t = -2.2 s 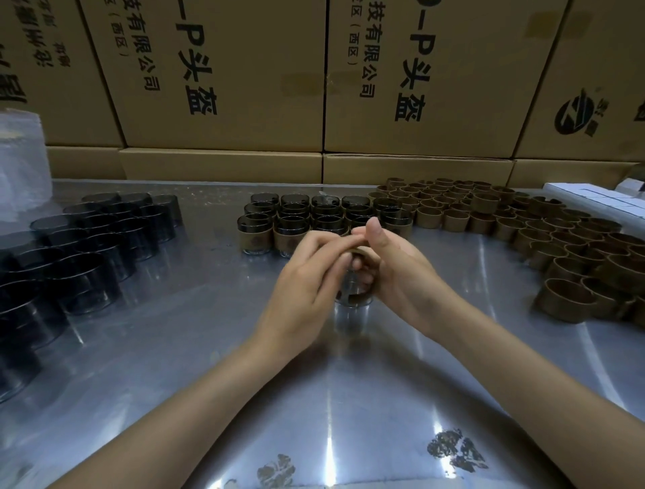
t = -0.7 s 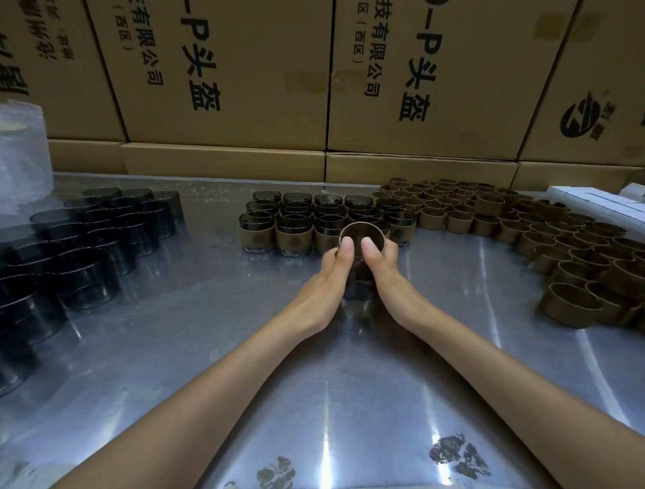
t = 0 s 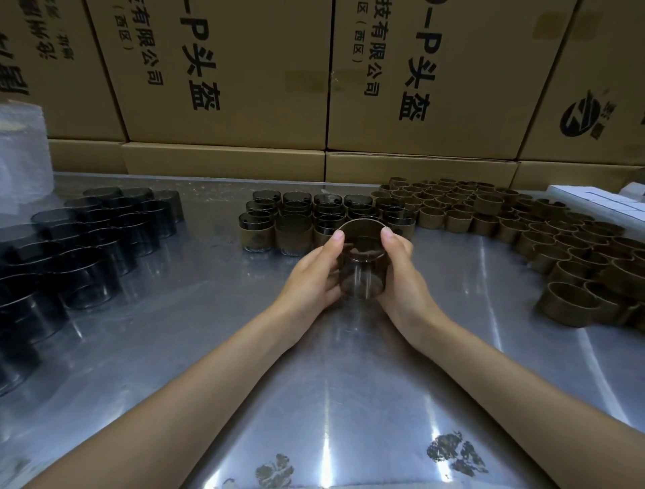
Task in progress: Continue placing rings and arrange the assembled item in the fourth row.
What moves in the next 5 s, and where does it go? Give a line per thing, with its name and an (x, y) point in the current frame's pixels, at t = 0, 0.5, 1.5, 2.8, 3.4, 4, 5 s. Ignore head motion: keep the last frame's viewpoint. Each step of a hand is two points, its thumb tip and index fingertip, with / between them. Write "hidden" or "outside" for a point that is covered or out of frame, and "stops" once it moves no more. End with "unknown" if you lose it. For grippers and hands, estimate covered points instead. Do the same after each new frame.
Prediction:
smoky glass cup: (363, 270) (362, 268) (371, 270) (404, 257) (406, 242) stops
brown sleeve ring: (363, 245) (362, 253) (371, 268) (402, 260) (405, 245) stops
left hand: (343, 236)/(361, 239) (351, 242)/(363, 273) (348, 262)/(383, 261) (280, 243)/(279, 216) (273, 253)/(264, 220) (268, 256)/(268, 236) (122, 370)/(72, 327)
right hand: (376, 230)/(367, 232) (377, 236)/(374, 224) (406, 269)/(349, 260) (400, 255)/(411, 252) (407, 243)/(418, 220) (417, 248)/(448, 227) (418, 286)/(439, 261)

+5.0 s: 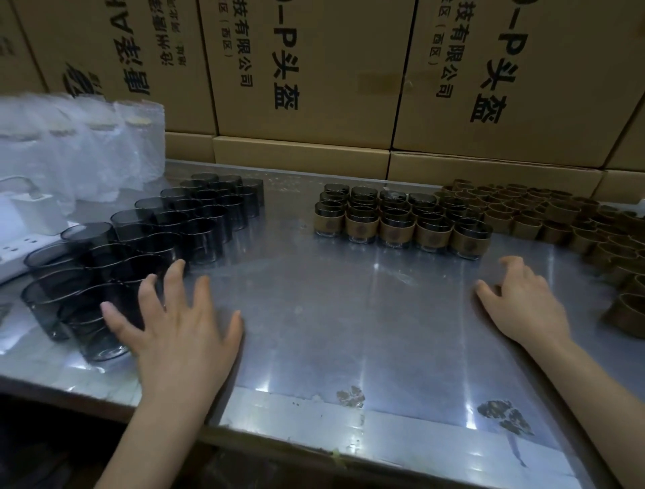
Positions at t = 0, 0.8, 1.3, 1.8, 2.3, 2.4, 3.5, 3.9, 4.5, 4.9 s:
smoky glass cup: (98, 325) (278, 293) (391, 265) (398, 263) (423, 268) (422, 273) (420, 278) (421, 278) (430, 284) (429, 281)
brown sleeve ring: (628, 316) (628, 316) (628, 316) (628, 316) (628, 316) (628, 316) (512, 274) (470, 258) (464, 247) (441, 249)
left hand: (237, 308)/(205, 272) (367, 300)/(355, 286) (447, 311)/(451, 297) (421, 259)/(400, 237) (400, 250)/(412, 245) (398, 256)/(413, 253) (394, 269)/(409, 264) (395, 269)/(409, 259) (451, 259)/(445, 225) (426, 231)/(417, 254)
right hand: (478, 281)/(501, 260) (481, 282)/(503, 263) (482, 282)/(501, 261) (397, 300)/(405, 265) (420, 272)/(432, 239) (418, 274)/(431, 239) (485, 277)/(498, 250) (457, 263)/(453, 242) (468, 234)/(469, 214) (452, 243)/(436, 224)

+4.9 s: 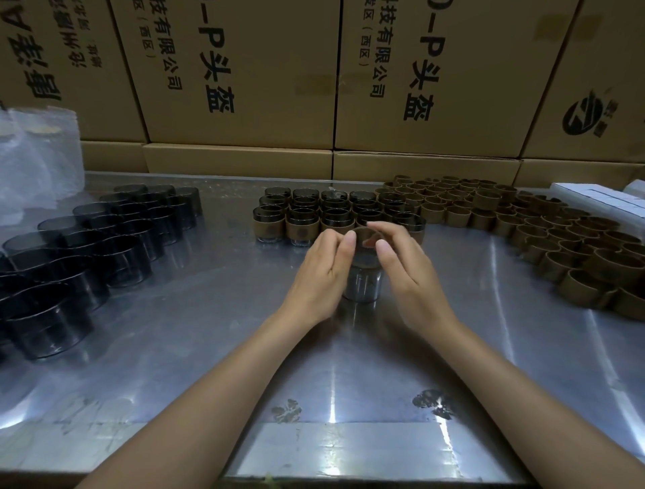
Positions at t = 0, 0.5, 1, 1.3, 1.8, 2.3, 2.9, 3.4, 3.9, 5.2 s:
smoky glass cup: (363, 279) (369, 278) (370, 281) (372, 271) (374, 267) (366, 259) (376, 264) (372, 284) (376, 290) (257, 242)
brown sleeve ring: (364, 248) (371, 256) (371, 252) (370, 247) (374, 255) (365, 253) (374, 265) (370, 269) (375, 272) (264, 245)
left hand: (354, 230)/(353, 253) (358, 244)/(367, 247) (357, 234)/(364, 238) (357, 226)/(370, 241) (354, 236)/(361, 244) (356, 237)/(366, 257) (355, 258)/(383, 253) (350, 220)/(374, 269) (350, 227)/(380, 274) (262, 248)/(257, 236)
right hand: (379, 240)/(365, 223) (382, 238)/(356, 240) (383, 234)/(372, 239) (385, 227)/(370, 238) (389, 236)/(373, 238) (384, 242)/(356, 273) (407, 245)/(357, 247) (382, 230)/(362, 258) (387, 232)/(366, 266) (533, 243)/(564, 230)

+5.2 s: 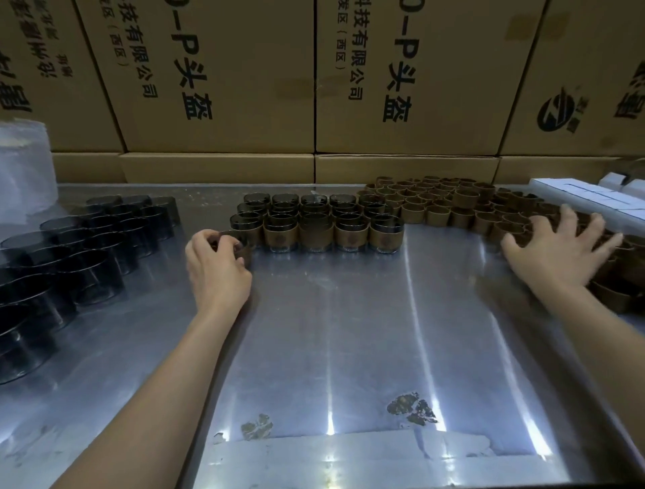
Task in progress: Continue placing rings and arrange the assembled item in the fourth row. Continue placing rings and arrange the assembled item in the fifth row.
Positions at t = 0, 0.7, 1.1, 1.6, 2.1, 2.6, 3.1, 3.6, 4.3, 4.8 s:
brown sleeve ring: (238, 254) (246, 253) (249, 254) (250, 254) (251, 254) (249, 254) (252, 253) (237, 258) stops
smoky glass cup: (16, 343) (16, 343) (16, 343) (16, 343) (16, 343) (16, 343) (16, 343) (16, 343) (124, 313) (321, 283)
brown sleeve ring: hidden hidden hidden (474, 250) (481, 281) stops
brown sleeve ring: hidden (471, 266) (466, 303) stops
brown sleeve ring: hidden hidden hidden hidden (455, 230) (448, 241) stops
left hand: (238, 256)/(233, 244) (247, 264)/(243, 244) (248, 264)/(244, 243) (249, 263)/(246, 242) (251, 263)/(247, 242) (252, 263)/(246, 242) (255, 263)/(247, 238) (231, 275)/(194, 236) (148, 343)/(170, 278) (316, 277)/(341, 237)
right hand: (508, 240)/(537, 225) (440, 237)/(453, 238) (516, 197)/(511, 205) (471, 236)/(471, 237) (451, 215)/(457, 205) (450, 222)/(451, 221) (426, 266)/(434, 259) (339, 286)/(343, 287) (346, 290)/(342, 287) (326, 300)/(330, 284)

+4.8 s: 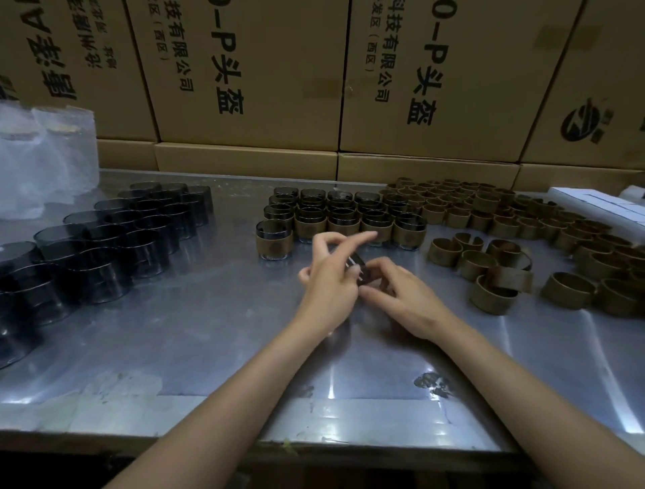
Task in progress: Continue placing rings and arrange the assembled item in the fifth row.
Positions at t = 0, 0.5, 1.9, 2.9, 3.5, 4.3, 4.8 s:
smoky glass cup: (351, 272) (370, 280) (374, 284) (374, 284) (373, 283) (379, 273) (375, 259)
brown sleeve ring: (510, 278) (510, 278) (394, 247) (390, 250) (374, 257) (379, 254) (374, 250)
left hand: (350, 265)/(376, 230) (343, 270)/(360, 260) (380, 260)/(380, 218) (384, 243)/(372, 233) (363, 246)/(368, 243) (361, 247)/(381, 258) (359, 249)/(359, 239)
right hand: (359, 286)/(360, 273) (361, 281)/(369, 248) (375, 246)/(393, 256) (409, 241)/(385, 245) (388, 239)/(370, 250) (390, 240)/(383, 238) (388, 240)/(365, 243)

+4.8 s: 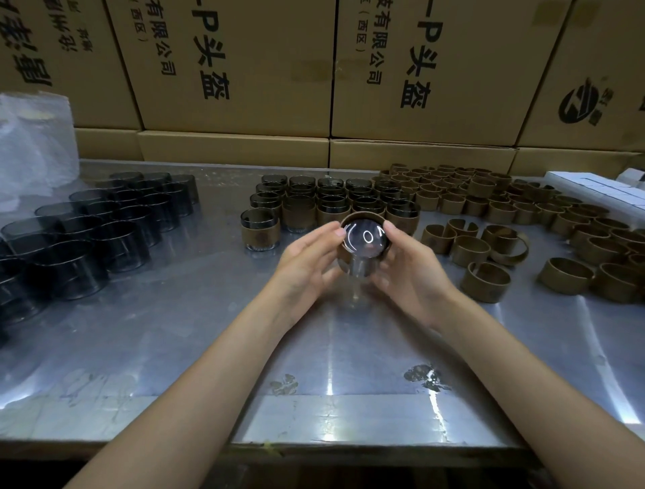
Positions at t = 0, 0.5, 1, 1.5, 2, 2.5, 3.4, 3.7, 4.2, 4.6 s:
smoky glass cup: (363, 247) (366, 242) (374, 242) (351, 268) (342, 257) (308, 231) (299, 228) stops
brown sleeve ring: (363, 238) (366, 240) (374, 246) (352, 271) (342, 263) (310, 235) (303, 230) (295, 233) stops
smoky glass cup: (75, 269) (75, 269) (75, 269) (75, 269) (75, 269) (75, 269) (75, 269) (75, 269) (98, 279) (242, 272)
left hand: (346, 237)/(348, 226) (355, 234)/(369, 243) (352, 249)/(379, 243) (361, 246)/(339, 264) (350, 261)/(329, 224) (313, 228)/(298, 211) (302, 235)/(292, 212) (244, 244)/(223, 214) (166, 267)/(132, 240) (284, 277)/(289, 241)
right hand: (378, 227)/(354, 231) (387, 228)/(355, 237) (410, 234)/(359, 237) (359, 250)/(360, 255) (351, 257)/(364, 229) (363, 251)/(365, 237) (369, 249)/(369, 234) (370, 250)/(370, 237) (370, 249)/(368, 237) (367, 252)/(362, 244)

